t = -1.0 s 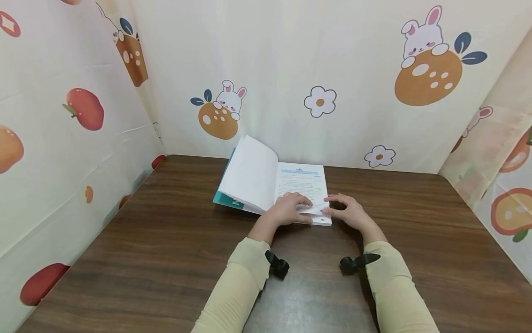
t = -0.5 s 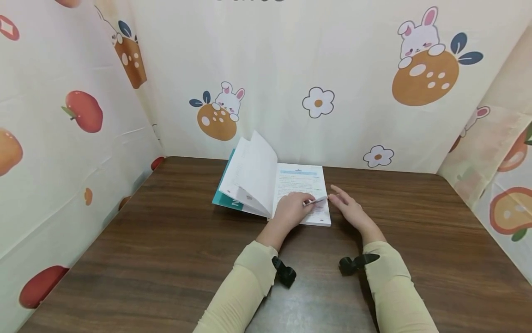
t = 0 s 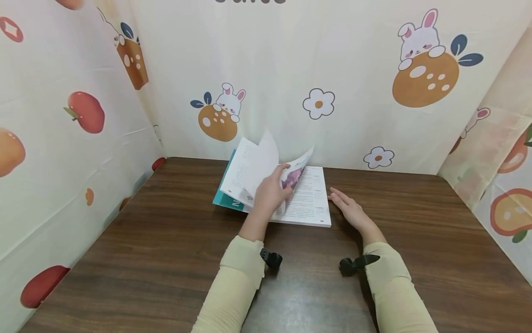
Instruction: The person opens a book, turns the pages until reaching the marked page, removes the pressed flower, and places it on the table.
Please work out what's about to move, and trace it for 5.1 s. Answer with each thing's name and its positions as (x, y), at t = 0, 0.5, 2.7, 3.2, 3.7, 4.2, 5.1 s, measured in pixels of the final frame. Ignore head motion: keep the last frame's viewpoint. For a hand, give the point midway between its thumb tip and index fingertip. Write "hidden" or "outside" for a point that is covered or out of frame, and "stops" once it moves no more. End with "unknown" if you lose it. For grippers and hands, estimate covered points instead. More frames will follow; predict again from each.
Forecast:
left hand: (289, 177) (256, 168) unknown
right hand: (334, 191) (330, 196) (326, 205) (326, 206) (326, 206) (326, 211) (326, 210)

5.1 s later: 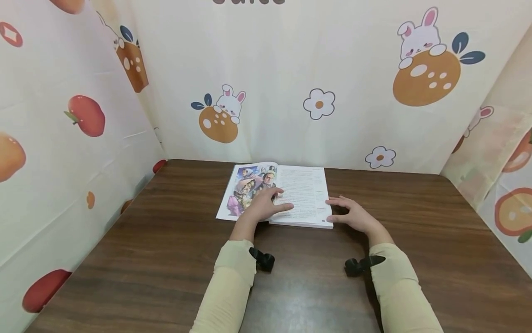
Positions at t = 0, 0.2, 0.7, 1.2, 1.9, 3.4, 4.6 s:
left hand: (288, 199) (293, 199) (315, 209) (316, 199) (272, 166) (240, 191) (275, 192)
right hand: (328, 211) (327, 210) (327, 203) (334, 192) (332, 194) unknown

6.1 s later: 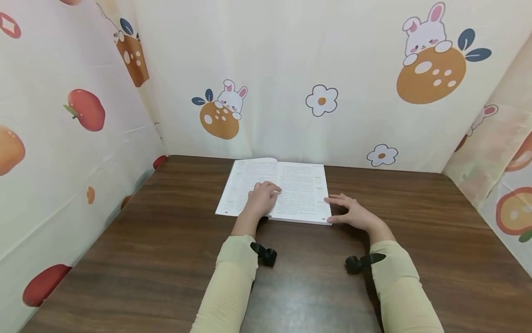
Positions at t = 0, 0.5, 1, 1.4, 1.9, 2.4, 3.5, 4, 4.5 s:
left hand: (280, 192) (282, 188) (305, 203) (311, 200) (304, 185) (269, 168) (232, 191) (249, 194) unknown

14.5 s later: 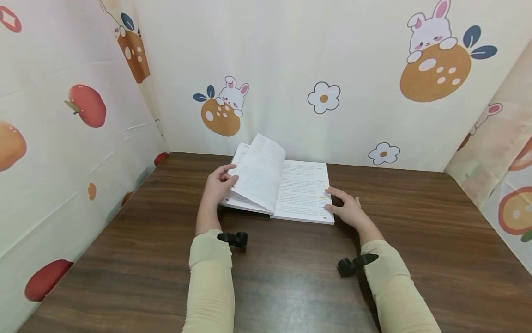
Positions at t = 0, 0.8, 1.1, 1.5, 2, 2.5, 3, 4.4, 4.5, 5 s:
left hand: (237, 171) (231, 194) (232, 194) (240, 192) (256, 197) (275, 191) (275, 192) (296, 194) (298, 197) (298, 203)

